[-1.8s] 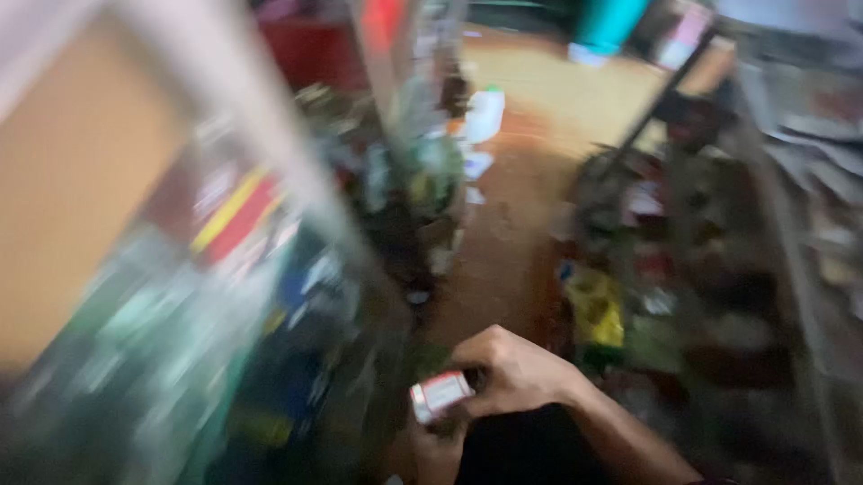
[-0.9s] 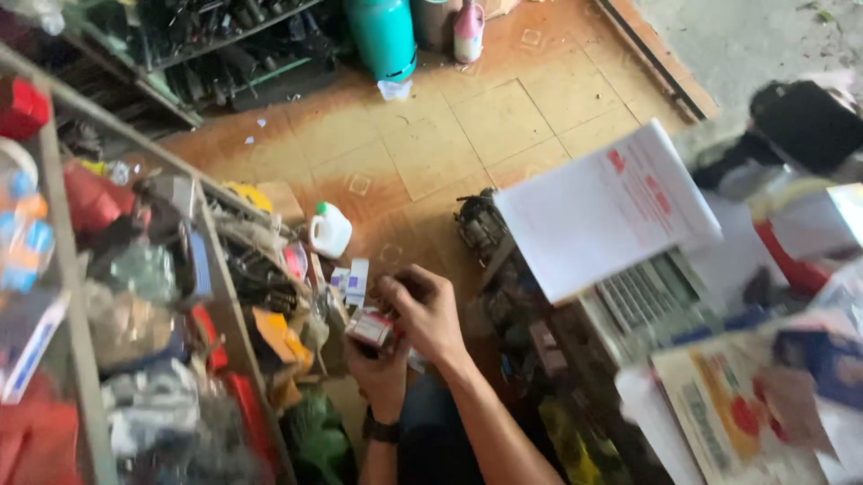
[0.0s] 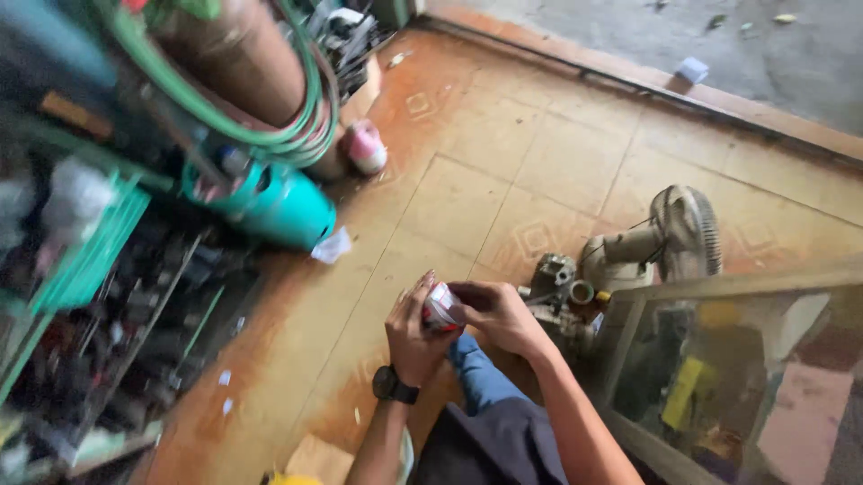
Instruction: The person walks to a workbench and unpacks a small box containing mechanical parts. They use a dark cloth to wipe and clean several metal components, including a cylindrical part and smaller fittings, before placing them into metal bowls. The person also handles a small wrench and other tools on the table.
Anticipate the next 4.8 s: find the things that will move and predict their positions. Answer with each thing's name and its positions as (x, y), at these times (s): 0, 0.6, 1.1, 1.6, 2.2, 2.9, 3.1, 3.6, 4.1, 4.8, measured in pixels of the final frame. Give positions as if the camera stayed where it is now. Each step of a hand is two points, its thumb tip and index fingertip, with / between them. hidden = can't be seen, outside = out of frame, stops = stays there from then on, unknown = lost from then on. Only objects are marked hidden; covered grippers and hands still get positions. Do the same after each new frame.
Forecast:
small red and white cardboard box: (440, 309) (522, 48) outside outside outside outside outside outside outside hidden
left hand: (462, 316)/(428, 273) (530, 61)/(538, 13) outside outside outside outside outside outside outside unknown
right hand: (454, 309)/(449, 289) (535, 53)/(534, 47) (723, 4)/(696, 11) outside outside outside outside outside outside unknown

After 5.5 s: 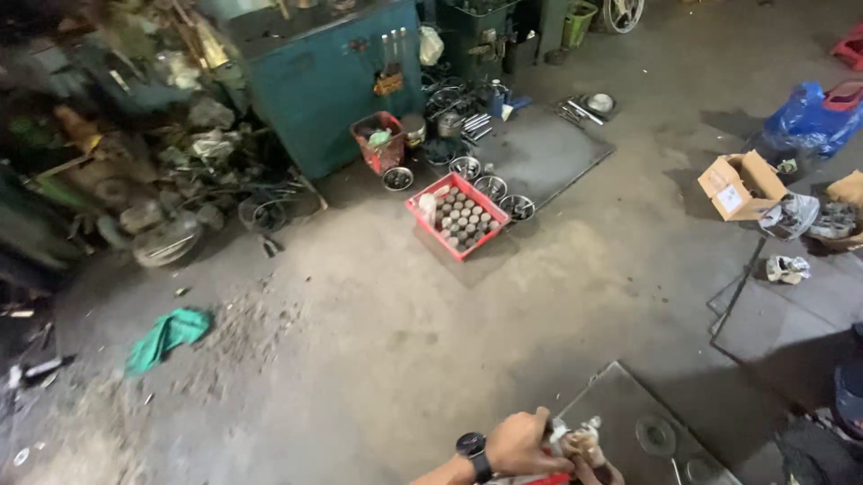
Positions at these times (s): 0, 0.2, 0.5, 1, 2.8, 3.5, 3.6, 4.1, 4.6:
small red and white cardboard box: (539, 465) (574, 354) (576, 241) (628, 105) (514, 95) (516, 173) stops
part wrapped in beige packet: (580, 443) (599, 353) (596, 226) (637, 84) (515, 93) hidden hidden hidden hidden
left hand: (568, 469)/(543, 428) (589, 351)/(586, 312) (595, 209)/(588, 206) (637, 84)/(628, 86) (522, 91)/(515, 93) (533, 170)/(518, 165) (537, 170)/(518, 172) (526, 170)/(519, 175) (522, 161)/(517, 165)
right hand: (578, 453)/(578, 437) (593, 367)/(591, 355) (601, 246)/(600, 242) (655, 176)/(648, 182) unknown

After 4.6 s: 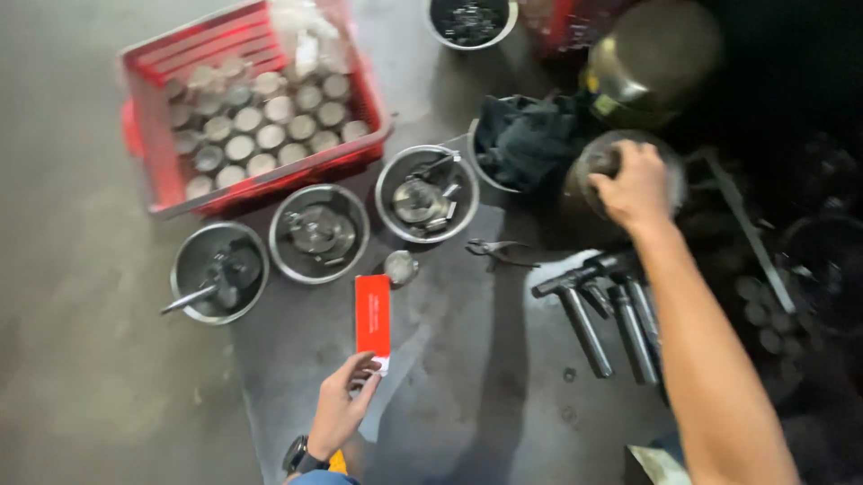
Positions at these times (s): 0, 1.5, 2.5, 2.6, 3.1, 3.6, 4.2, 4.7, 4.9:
steel connecting rod: (607, 164) (348, 258) stops
crankshaft half with long shaft: (212, 290) (199, 297) (256, 370) stops
crankshaft half with short shaft: (236, 265) (215, 269) (292, 337) stops
small needle roller bearing: hidden hidden hidden hidden (174, 267) (208, 267) (157, 301) (122, 320) (101, 342)
metal pliers: (496, 251) (496, 251) (496, 251) (496, 251) (496, 251) (529, 270) (221, 290) (211, 281) (216, 281)
left hand: (377, 377)/(373, 355) (205, 305)/(216, 301) (202, 302)/(196, 294) (209, 287)/(202, 283) (185, 277)/(178, 276) (202, 284)/(200, 269) (163, 315)/(144, 289) (102, 336)/(112, 311) (71, 356)/(87, 311)
right hand: (590, 179)/(614, 149) (220, 277)/(226, 266) (326, 379)/(322, 348) (360, 396)/(354, 371) (508, 309)/(510, 297) (519, 288)/(522, 298) (227, 304)/(204, 277) (204, 297)/(198, 287) (210, 296)/(202, 283)

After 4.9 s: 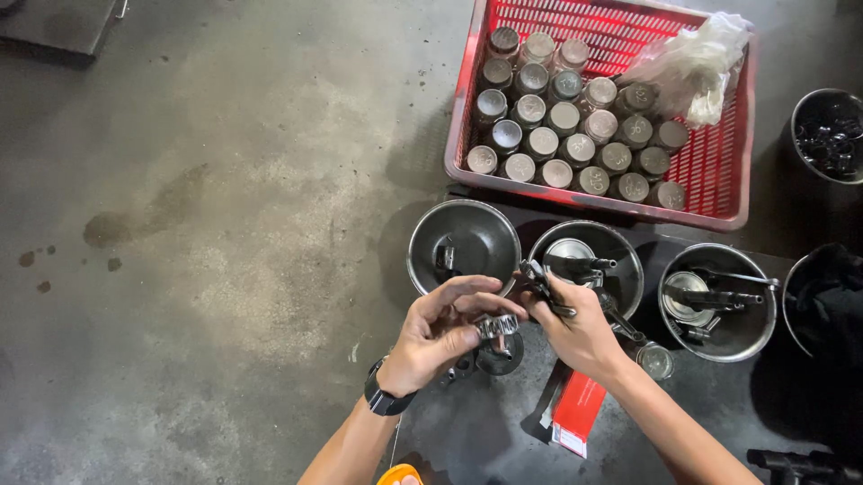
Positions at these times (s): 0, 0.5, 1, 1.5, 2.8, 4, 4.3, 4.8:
small needle roller bearing: (496, 326) (506, 354) (503, 362) (492, 340) (472, 267) stops
short cylindrical steel pin: (445, 257) (445, 257) (445, 257) (445, 257) hidden (468, 296) (454, 253) (469, 259)
metal pliers: (545, 287) (534, 291) (528, 296) (520, 300) (545, 297) (562, 298) (561, 298) (575, 304)
left hand: (477, 331)/(496, 283) (488, 369)/(502, 306) (494, 398)/(502, 337) (490, 371)/(490, 319) (461, 255)/(448, 246) (451, 292)/(471, 278) (465, 260)/(456, 234) (477, 244)/(457, 217)
right hand: (531, 299)/(521, 278) (528, 306)/(513, 285) (520, 308)/(504, 283) (512, 314)/(501, 303) (534, 312)/(528, 306) (548, 310)/(552, 308) (550, 310)/(548, 306) (562, 316)/(568, 315)

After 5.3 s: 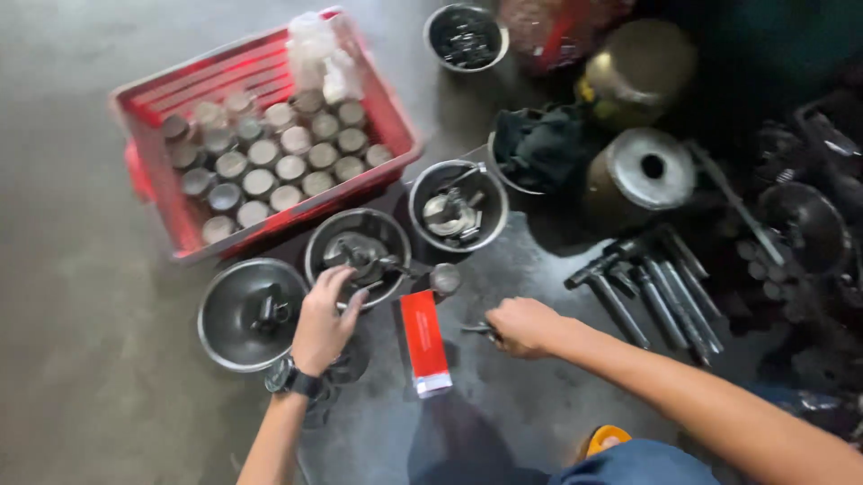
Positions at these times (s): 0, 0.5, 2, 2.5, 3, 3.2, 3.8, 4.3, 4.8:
small red and white cardboard box: (425, 342) (425, 342) (490, 367) (433, 345) (417, 349) stops
part wrapped in beige packet: hidden hidden hidden (522, 301) (447, 319) (456, 342) (463, 350) (454, 378) (434, 377)
metal pliers: (485, 330) (512, 282) (521, 299) stops
left hand: (363, 293)/(352, 269) (418, 369)/(407, 350) (495, 417)/(487, 357) (458, 375)/(434, 318) (417, 340)/(412, 314) (437, 381)/(435, 347) (468, 351)/(475, 352) (448, 385)/(434, 388) (424, 390)/(424, 385)
right hand: (498, 341)/(504, 331) (516, 308)/(524, 286) (487, 322)/(463, 335) (553, 288)/(536, 291) (478, 313)/(473, 291) (469, 296)/(470, 271) (465, 310)/(461, 290) (470, 377)/(468, 367) (548, 181)/(552, 180)

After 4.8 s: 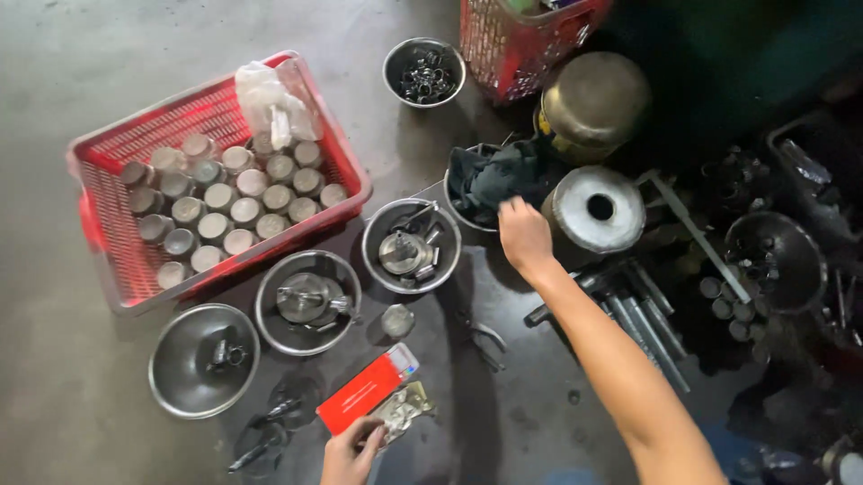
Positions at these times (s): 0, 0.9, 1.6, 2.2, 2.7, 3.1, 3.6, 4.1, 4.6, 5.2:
part wrapped in beige packet: (398, 411) (413, 386) (413, 386) (413, 386) (413, 386) (413, 386) (413, 386) (413, 386) (413, 386) hidden
crankshaft half with long shaft: (259, 446) (259, 446) (259, 446) outside outside outside (358, 483) outside outside outside
dark cloth: (495, 179) (496, 353) (423, 476) (401, 481) outside outside (366, 461) outside outside outside
left hand: (378, 429)/(380, 423) (462, 447)/(443, 375) outside unknown
right hand: (499, 216)/(504, 215) (557, 338)/(553, 316) (323, 430)/(331, 416) (221, 478)/(241, 465) outside/(371, 475) (443, 413)/(428, 393) (335, 479)/(313, 434) (345, 473)/(343, 464) (354, 466)/(341, 464) (331, 462)/(327, 429)

